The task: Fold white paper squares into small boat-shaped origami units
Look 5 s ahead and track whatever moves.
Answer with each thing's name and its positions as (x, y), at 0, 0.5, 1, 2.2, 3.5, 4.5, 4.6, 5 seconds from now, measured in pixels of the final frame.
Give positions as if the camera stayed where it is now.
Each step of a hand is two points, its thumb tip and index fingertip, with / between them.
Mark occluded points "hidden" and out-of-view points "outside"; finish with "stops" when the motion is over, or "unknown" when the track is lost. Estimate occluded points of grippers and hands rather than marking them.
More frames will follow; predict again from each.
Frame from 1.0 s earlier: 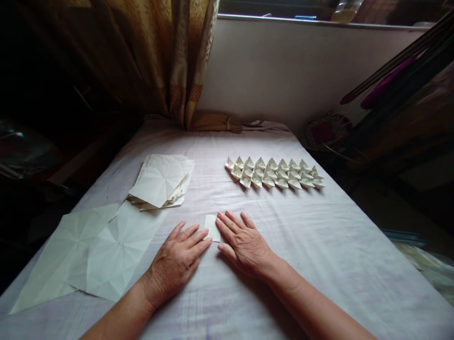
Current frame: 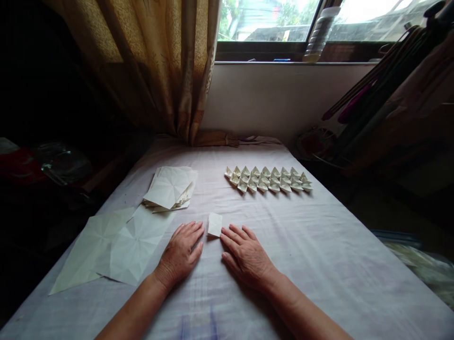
small folded white paper: (215, 225) (225, 223) (227, 219) (229, 219) (228, 223) (230, 219) stops
left hand: (200, 242)/(208, 229) (217, 241)/(230, 231) (218, 230)/(225, 226) (220, 228)/(228, 226) (227, 231)/(230, 230) (224, 228)/(221, 233) stops
right hand: (224, 253)/(217, 235) (232, 237)/(234, 213) (240, 221)/(235, 207) (237, 227)/(234, 230) (236, 229)/(236, 229) (241, 232)/(233, 230) (241, 232)/(233, 228) (240, 235)/(230, 228)

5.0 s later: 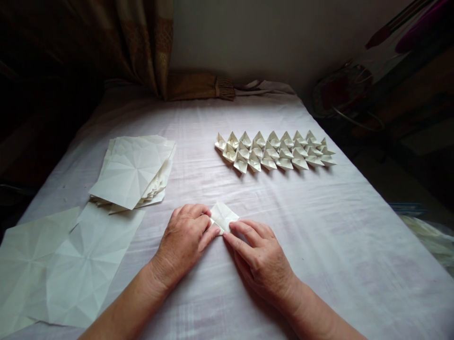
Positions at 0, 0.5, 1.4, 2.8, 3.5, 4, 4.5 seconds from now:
left hand: (216, 228)/(209, 234) (216, 227)/(210, 233) (216, 229)/(211, 236) (215, 226)/(210, 229) (210, 248)/(217, 232) (208, 246)/(218, 231) (205, 250)/(214, 233)

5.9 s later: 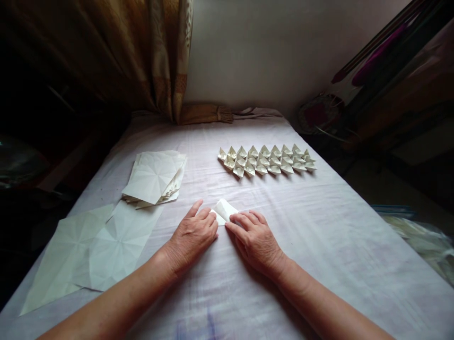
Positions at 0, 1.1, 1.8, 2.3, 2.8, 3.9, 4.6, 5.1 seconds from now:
small folded white paper: (223, 212) (219, 226) (215, 226) stops
left hand: (215, 228)/(212, 229) (209, 236)/(216, 232) (209, 246)/(220, 237) (210, 247)/(221, 238) (210, 248)/(219, 242) (209, 246)/(220, 239) stops
right hand: (233, 230)/(224, 226) (229, 233)/(224, 233) (223, 225)/(225, 228) (222, 225)/(224, 228) (227, 230)/(227, 232) (221, 225)/(225, 228) (223, 225)/(224, 224) (233, 219)/(234, 216)

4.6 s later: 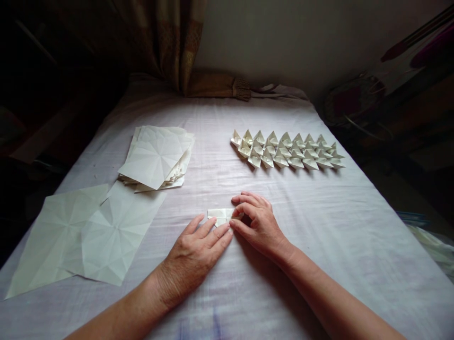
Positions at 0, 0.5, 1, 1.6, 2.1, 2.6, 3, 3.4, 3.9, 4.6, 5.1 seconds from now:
small folded white paper: (222, 218) (224, 219) (225, 219) (225, 220) (224, 220) (226, 222) (230, 219) (229, 217) (231, 220) (235, 229) (236, 233)
left hand: (222, 244)/(232, 235) (221, 244)/(232, 236) (221, 246)/(231, 238) (217, 244)/(228, 242) (220, 245)/(228, 244) (221, 245)/(229, 239) (228, 235)/(231, 229) (228, 231)/(225, 234) (226, 228)/(224, 235) (220, 229)/(227, 231) (224, 228)/(234, 230)
right hand: (233, 220)/(234, 219) (245, 214)/(246, 210) (236, 221)/(240, 211) (237, 221)/(240, 211) (239, 217)/(240, 213) (240, 220)/(242, 219) (238, 228)/(240, 231) (237, 230)/(239, 235) (239, 233)/(235, 227) (253, 219)/(245, 216) (261, 229)/(249, 224)

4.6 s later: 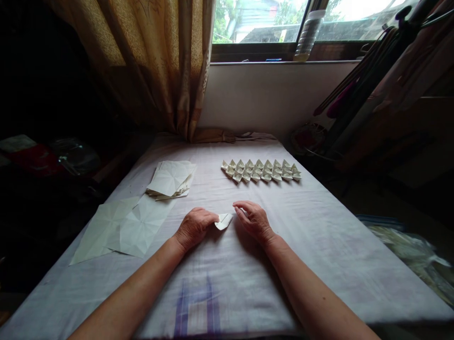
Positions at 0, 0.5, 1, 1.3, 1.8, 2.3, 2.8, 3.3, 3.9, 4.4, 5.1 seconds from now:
left hand: (213, 220)/(218, 223) (216, 220)/(224, 222) (222, 232)/(224, 223) (222, 232)/(225, 220) (224, 231)/(225, 221) (221, 228)/(224, 222) (214, 222)/(211, 228) (212, 222)/(211, 225) (213, 223)/(220, 224) (210, 224)/(220, 224) (228, 231)/(230, 222)
right hand: (235, 211)/(230, 211) (243, 222)/(234, 218) (241, 221)/(235, 219) (241, 221)/(235, 220) (239, 222)/(233, 220) (232, 221)/(230, 224) (232, 218)/(236, 223) (232, 217)/(236, 224) (233, 216)/(232, 221) (231, 219)/(234, 221) (235, 217)/(235, 220)

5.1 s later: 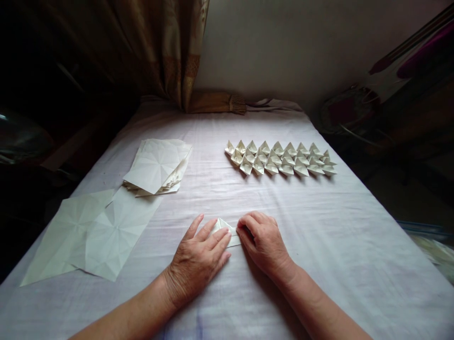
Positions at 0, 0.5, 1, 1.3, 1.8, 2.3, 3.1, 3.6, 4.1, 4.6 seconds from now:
small folded white paper: (226, 234) (223, 235) (226, 236) (227, 235) (232, 222) (222, 221) (216, 227) stops
left hand: (229, 251)/(233, 237) (205, 255)/(213, 242) (217, 235)/(219, 226) (216, 235)/(222, 226) (238, 229)/(228, 225) (212, 221)/(216, 223) (202, 234)/(201, 238) (202, 229)/(201, 236) (201, 229)/(200, 233) (205, 231)/(206, 232)
right hand: (239, 227)/(239, 231) (239, 227)/(239, 231) (239, 227)/(239, 231) (239, 227)/(238, 229) (234, 234)/(234, 218) (235, 219)/(232, 224) (232, 226)/(233, 231) (232, 223)/(235, 231) (232, 224)/(235, 229) (221, 227)/(226, 225)

